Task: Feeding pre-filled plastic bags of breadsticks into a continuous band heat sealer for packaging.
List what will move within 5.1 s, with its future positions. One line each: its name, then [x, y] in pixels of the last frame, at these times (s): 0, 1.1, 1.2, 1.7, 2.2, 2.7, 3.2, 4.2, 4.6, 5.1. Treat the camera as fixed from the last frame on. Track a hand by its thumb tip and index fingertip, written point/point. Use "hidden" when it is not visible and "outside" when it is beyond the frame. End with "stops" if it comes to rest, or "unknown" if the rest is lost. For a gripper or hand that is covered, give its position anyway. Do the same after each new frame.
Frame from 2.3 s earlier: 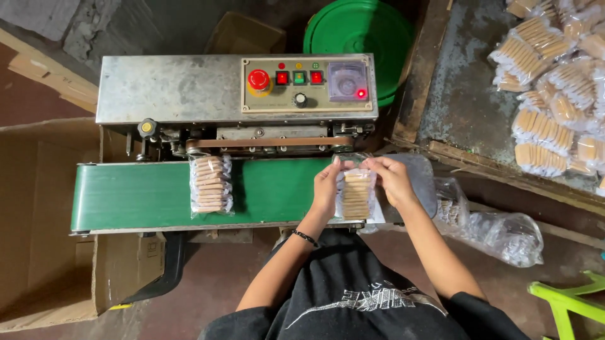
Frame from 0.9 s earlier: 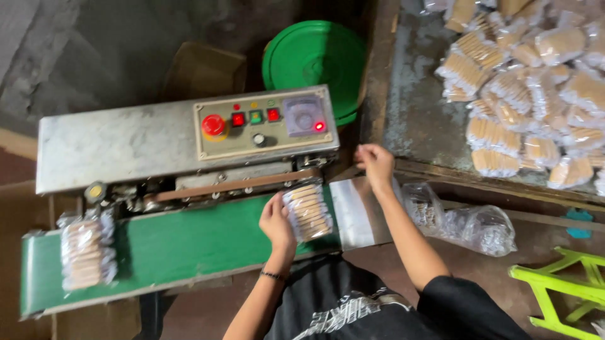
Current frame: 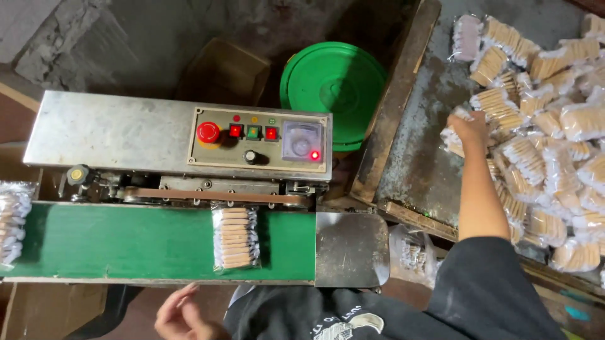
clear bag of breadsticks: [457, 134] [292, 266] [289, 264] [254, 258] [85, 245] stops
clear bag of breadsticks: hidden [458, 135] [458, 135] [458, 135] [458, 135] [448, 157] [344, 238] [292, 250] [277, 248] [276, 248]
left hand: [186, 302]/[181, 295] [286, 218]/[291, 213] [295, 217]/[295, 216] [276, 214]/[279, 214] [212, 239]/[211, 229] [176, 286]/[173, 276] [340, 232]/[337, 223] [298, 215]/[300, 215] [293, 215]/[297, 215] [250, 222]/[252, 216]
right hand: [454, 121]/[471, 113] [326, 210]/[328, 214] [326, 208]/[330, 213] [308, 205]/[309, 208] [422, 137]/[450, 131] [437, 145]/[452, 135] [340, 230]/[356, 225] [330, 206]/[331, 210] [329, 201]/[328, 207] [416, 192]/[427, 189]

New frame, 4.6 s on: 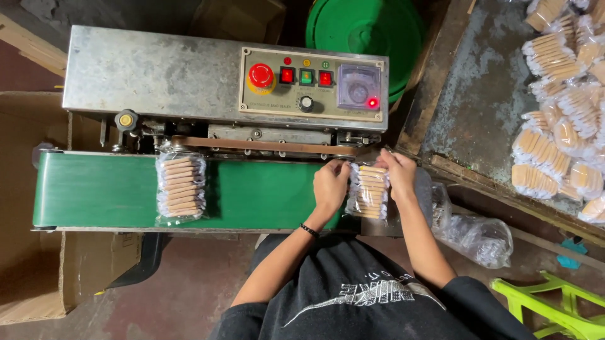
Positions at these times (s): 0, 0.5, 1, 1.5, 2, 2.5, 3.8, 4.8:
clear bag of breadsticks: [369, 191] [394, 186] stops
clear bag of breadsticks: hidden hidden [580, 90] [563, 103] [388, 218] [376, 215] [373, 215] [362, 223]
left hand: [348, 165]/[349, 167] [309, 172]/[308, 166] [280, 205]/[276, 197] [323, 224]/[325, 203] [387, 193]/[388, 189] [369, 181]/[371, 184] [367, 187]/[364, 183] [370, 201]/[363, 194]
right hand: [381, 152]/[378, 158] [469, 144]/[481, 141] [551, 105]/[584, 80] [591, 96]/[584, 95] [400, 205]/[400, 181] [392, 187]/[388, 184] [376, 180]/[378, 181] [378, 191]/[371, 200]

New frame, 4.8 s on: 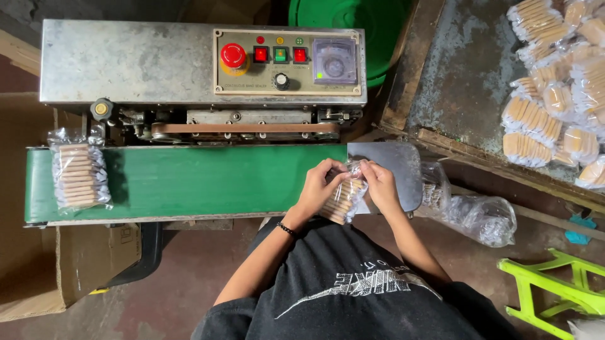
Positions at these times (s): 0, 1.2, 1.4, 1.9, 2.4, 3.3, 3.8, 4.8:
clear bag of breadsticks: [343, 195] [354, 183] [356, 177] [354, 173] [345, 167] [153, 169] stops
clear bag of breadsticks: hidden hidden hidden hidden hidden outside outside [370, 182]
left hand: [351, 175]/[345, 168] [344, 146]/[345, 149] [348, 146]/[348, 149] [338, 147]/[343, 150] [324, 145]/[329, 148] [275, 182]/[260, 174] [296, 203]/[278, 197] [351, 153]/[350, 154]
right hand: [361, 165]/[355, 175] [377, 143]/[371, 146] [373, 136]/[369, 140] [375, 134]/[371, 144] [360, 129]/[363, 134] [588, 83]/[601, 61] outside [379, 142]/[378, 144]

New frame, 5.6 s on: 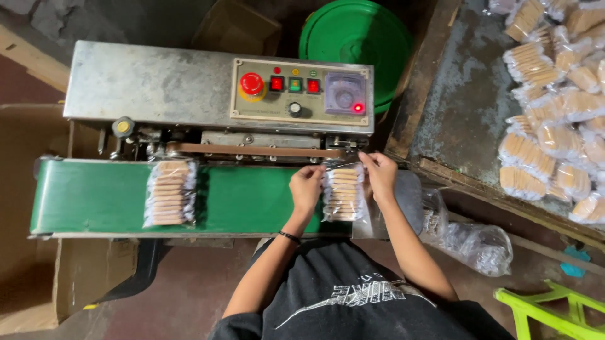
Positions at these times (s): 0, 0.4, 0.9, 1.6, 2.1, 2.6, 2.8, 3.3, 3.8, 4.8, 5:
clear bag of breadsticks: [343, 192] [185, 191] stops
clear bag of breadsticks: [523, 127] [523, 127] [565, 130] [371, 207] [357, 214] [362, 203] [359, 198] [337, 193] [269, 196] stops
clear bag of breadsticks: [526, 155] [526, 155] [526, 155] [526, 155] [526, 155] [526, 155] [526, 155] [526, 155] [535, 147] [391, 205] [383, 207]
left hand: [324, 169]/[323, 169] [287, 187]/[281, 177] [323, 196]/[316, 180] [373, 179]/[369, 186] [353, 176]/[354, 172] [344, 173]/[345, 175] [334, 170]/[339, 170] [313, 170]/[312, 168] [265, 203]/[262, 192] [398, 195]/[394, 185] [381, 179]/[374, 181]
right hand: [362, 154]/[364, 157] [510, 131]/[524, 121] [570, 138]/[589, 123] [372, 222]/[381, 181] [374, 185]/[371, 188] [373, 167]/[373, 172] [369, 162]/[370, 168] [386, 143]/[385, 145] [503, 155]/[523, 132] [390, 206]/[394, 185] [378, 205]/[387, 183]

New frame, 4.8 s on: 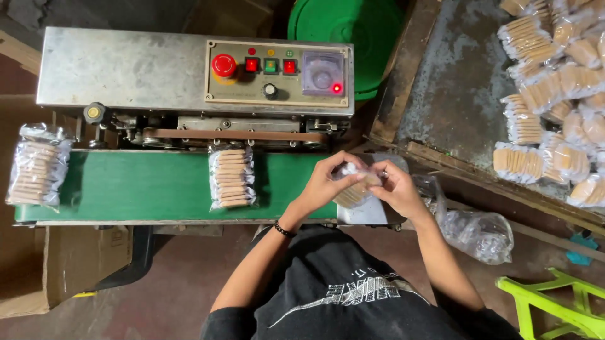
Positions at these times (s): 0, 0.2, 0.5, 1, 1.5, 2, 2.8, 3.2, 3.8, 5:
clear bag of breadsticks: [354, 186] [342, 188] [334, 186] [325, 192] [328, 190] [305, 173] [353, 152] stops
clear bag of breadsticks: [517, 162] [517, 162] [517, 162] [517, 162] [517, 162] [517, 162] [517, 162] [472, 125] [362, 175] [316, 176]
left hand: [367, 177]/[363, 167] [350, 161]/[344, 163] [346, 176]/[342, 164] [333, 163]/[335, 157] [332, 161]/[332, 162] [302, 157]/[305, 156] [249, 184]/[236, 173] [278, 193]/[266, 178] [358, 172]/[359, 167] [306, 152]/[307, 155]
right hand: [365, 190]/[370, 168] [350, 189]/[360, 165] [366, 165]/[358, 167] [364, 156]/[353, 165] [357, 157]/[360, 158] [344, 143]/[344, 146] [512, 145]/[534, 151] [474, 133]/[489, 129] [358, 186]/[370, 157] [361, 138]/[352, 146]

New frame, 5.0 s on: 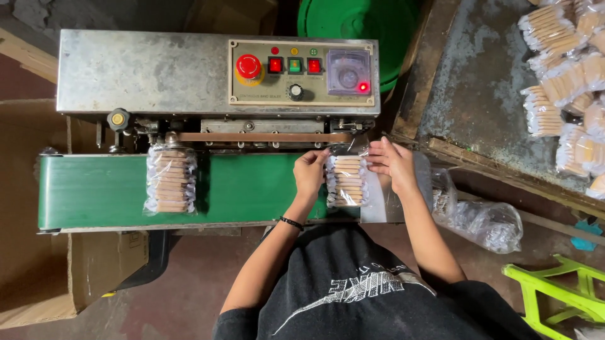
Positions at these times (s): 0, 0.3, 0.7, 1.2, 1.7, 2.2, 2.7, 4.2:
clear bag of breadsticks: [170, 179] [170, 179] [180, 173] [206, 194] [223, 209] [283, 216] [291, 228] [290, 244]
clear bag of breadsticks: [346, 180] [335, 180] [279, 209] stops
left hand: [326, 152]/[327, 155] [313, 153]/[312, 155] [200, 174]/[146, 178] [221, 212]/[200, 200] [229, 227]/[214, 215] [289, 237]/[269, 224] [300, 244]/[283, 226] [299, 250]/[289, 216]
right hand: [383, 137]/[373, 145] [382, 140]/[372, 144] [381, 142]/[372, 144] [381, 145]/[373, 144] [379, 151]/[372, 149] [312, 199]/[313, 200] [332, 204]/[323, 218] [318, 226]/[314, 229]

